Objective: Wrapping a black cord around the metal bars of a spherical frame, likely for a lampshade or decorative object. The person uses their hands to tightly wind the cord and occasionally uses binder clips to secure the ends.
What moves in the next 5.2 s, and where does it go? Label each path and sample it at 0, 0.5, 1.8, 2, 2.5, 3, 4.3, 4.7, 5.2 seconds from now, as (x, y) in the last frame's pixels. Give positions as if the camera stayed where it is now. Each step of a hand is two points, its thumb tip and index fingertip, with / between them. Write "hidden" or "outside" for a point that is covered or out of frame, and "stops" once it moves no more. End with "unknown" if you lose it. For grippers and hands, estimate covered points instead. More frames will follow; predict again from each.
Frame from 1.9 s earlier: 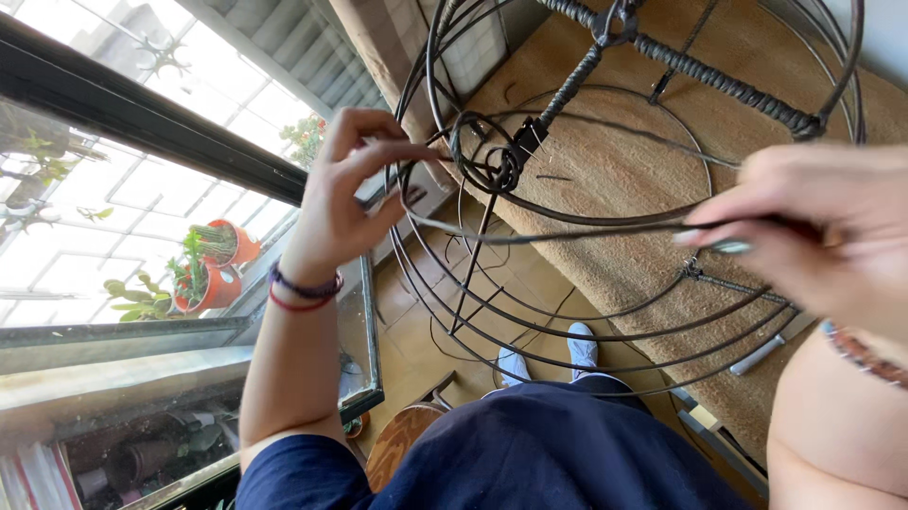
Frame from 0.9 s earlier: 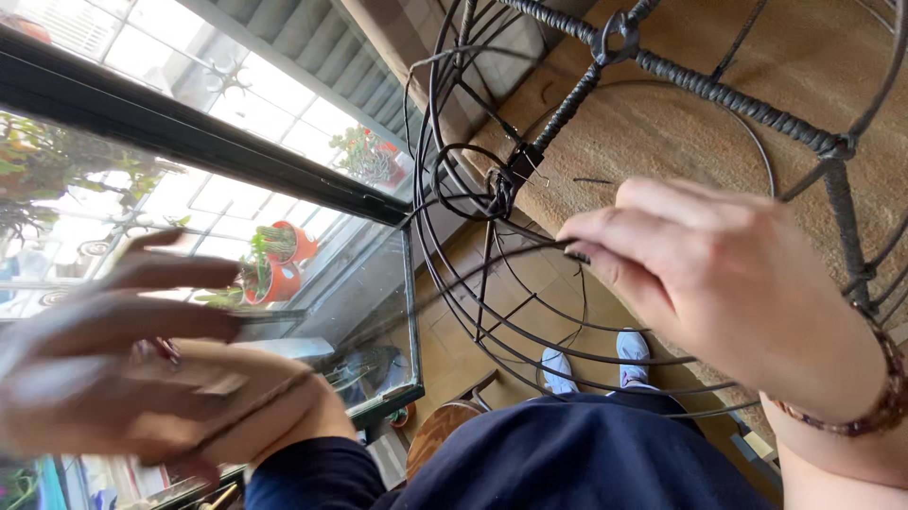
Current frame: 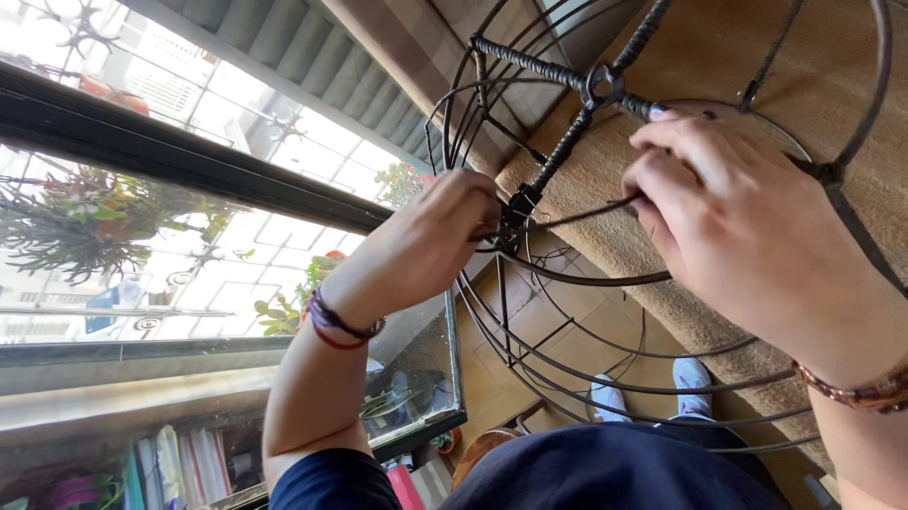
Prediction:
black cord: (567, 220) (549, 237) (442, 355) (449, 366) (452, 363) (420, 426) (452, 420) (444, 386) (443, 410)
left hand: (470, 227)/(488, 221) (478, 225)/(498, 224) (415, 355)/(438, 339) (428, 359)/(442, 346) (396, 358)/(418, 342) (361, 426)/(385, 408) (440, 445)/(446, 405) (388, 429)/(446, 384) (397, 459)/(457, 391)
right hand: (640, 206)/(646, 183) (639, 239)/(629, 231) (478, 353)/(463, 333) (479, 383)/(475, 351) (525, 419)/(513, 383) (498, 418)/(511, 409) (470, 421)/(490, 424) (484, 391)/(503, 394) (466, 414)/(499, 413)

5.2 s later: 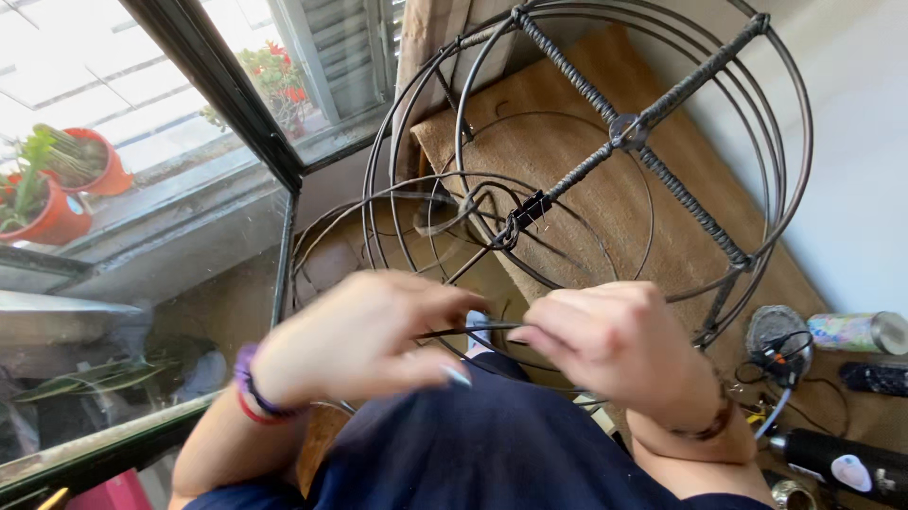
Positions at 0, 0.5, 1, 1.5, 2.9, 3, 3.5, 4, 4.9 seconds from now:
black cord: (482, 327) (458, 324) (476, 296) (480, 302) (453, 302) (443, 309) (547, 303) (479, 302) (476, 326)
left hand: (459, 374)/(477, 313) (373, 319)/(428, 293) (399, 317)/(416, 287) (337, 303)/(374, 299) (330, 300)/(350, 311) (325, 224)/(361, 225) (546, 334)/(523, 296) (483, 312)/(463, 301) (357, 332)/(361, 338)
right hand: (516, 331)/(547, 332) (551, 325)/(576, 328) (548, 310)/(560, 309) (557, 302)/(568, 300) (562, 294)/(561, 292) (541, 297)/(546, 296) (555, 321)/(567, 314) (507, 309)/(532, 310) (598, 303)/(612, 297)

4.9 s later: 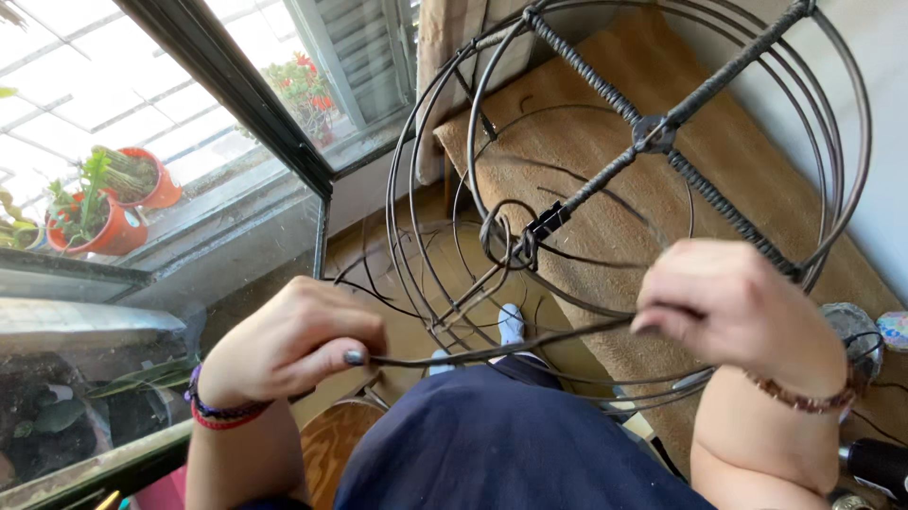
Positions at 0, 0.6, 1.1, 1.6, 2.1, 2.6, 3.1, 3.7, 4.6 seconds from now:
black cord: (497, 351) (498, 316) (517, 341) (530, 355) (513, 332) (507, 339) (456, 364) (493, 234) (551, 285)
left hand: (371, 368)/(381, 363) (440, 322)/(469, 308) (505, 363)/(496, 335) (474, 357)/(474, 354) (426, 330)/(437, 327) (376, 327)/(385, 336) (294, 261)/(302, 262) (439, 147)/(424, 151) (547, 265)/(547, 229)
right hand: (628, 325)/(646, 315) (540, 330)/(575, 329) (534, 346)/(569, 338) (566, 359)/(585, 349) (599, 342)/(613, 340) (618, 366)/(623, 356) (580, 389)/(569, 371) (588, 282)/(577, 256) (566, 310)/(572, 291)

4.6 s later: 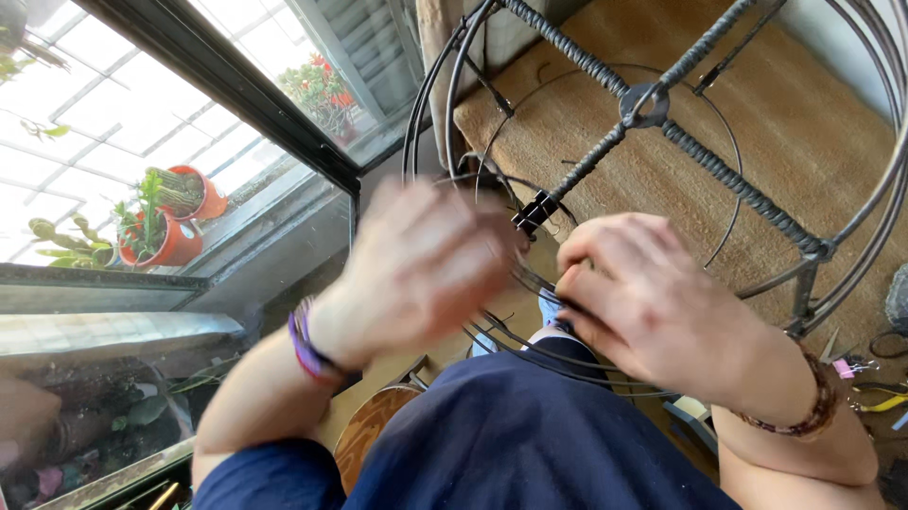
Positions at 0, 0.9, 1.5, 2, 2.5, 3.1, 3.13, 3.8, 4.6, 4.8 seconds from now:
black cord: (536, 286) (486, 303) (450, 329) (523, 338) (528, 300) (496, 311) (495, 309) (501, 342) (514, 294) (535, 291)
left hand: (521, 269)/(522, 230) (363, 264)/(373, 275) (317, 305)/(304, 311) (524, 343)/(500, 294) (496, 259)/(517, 239) (484, 290)/(493, 277) (487, 288)/(492, 276) (476, 340)/(504, 284) (507, 335)/(487, 309) (496, 290)/(496, 294)
right hand: (560, 308)/(565, 287) (622, 353)/(633, 342) (580, 373)/(590, 356) (554, 347)/(568, 333) (560, 297)/(565, 284) (518, 302)/(497, 265) (516, 297)/(495, 261) (568, 371)/(565, 356) (541, 304)/(543, 303) (575, 294)/(568, 276)

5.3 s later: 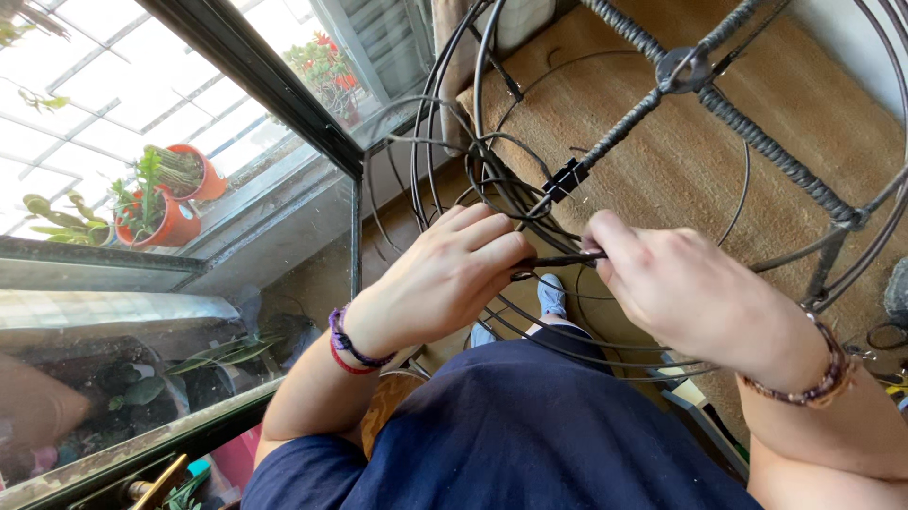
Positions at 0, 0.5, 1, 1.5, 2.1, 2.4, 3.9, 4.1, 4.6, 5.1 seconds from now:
black cord: (560, 261) (481, 351) (447, 349) (461, 306) (500, 331) (439, 306) (497, 331) (451, 306) (445, 318) (504, 330)
left hand: (518, 263)/(515, 267) (338, 270)/(413, 275) (290, 343)/(341, 340) (335, 259)/(358, 292) (515, 362)/(488, 348) (317, 277)/(376, 283) (461, 335)/(442, 333) (340, 280)/(369, 268) (352, 310)/(409, 275) (484, 367)/(465, 333)
right hand: (602, 262)/(594, 246) (561, 347)/(562, 347) (551, 347)/(569, 331) (580, 324)/(587, 312) (507, 332)/(544, 344) (541, 340)/(551, 329) (528, 338)/(535, 329) (549, 331)/(553, 319) (519, 334)/(531, 322) (512, 348)/(527, 335)

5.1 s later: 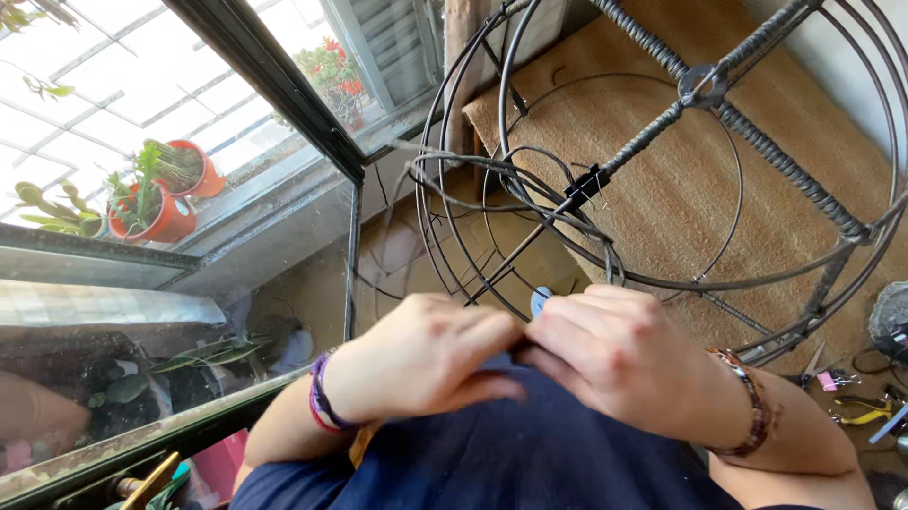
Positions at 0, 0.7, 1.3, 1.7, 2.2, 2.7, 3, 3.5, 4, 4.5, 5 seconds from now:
black cord: (516, 340) (435, 323) (512, 331) (496, 351) (494, 346) (505, 351) (417, 322) (460, 310) (565, 268) (508, 300) (477, 208)
left hand: (498, 375)/(478, 341) (319, 270)/(365, 278) (498, 349)/(498, 326) (482, 346)/(482, 333) (470, 361)/(478, 343) (485, 369)/(505, 349) (277, 212)/(311, 237) (396, 262)/(406, 275) (555, 264)/(554, 254) (464, 245)/(484, 247) (360, 251)/(396, 245)
right hand: (524, 358)/(538, 346) (541, 350)/(548, 338) (523, 342)/(543, 335) (507, 360)/(528, 356) (508, 352)/(534, 354) (513, 361)/(527, 351) (563, 370)/(562, 355) (543, 363)/(543, 346) (561, 316)/(563, 280) (576, 327)/(589, 324) (651, 317)/(660, 314)

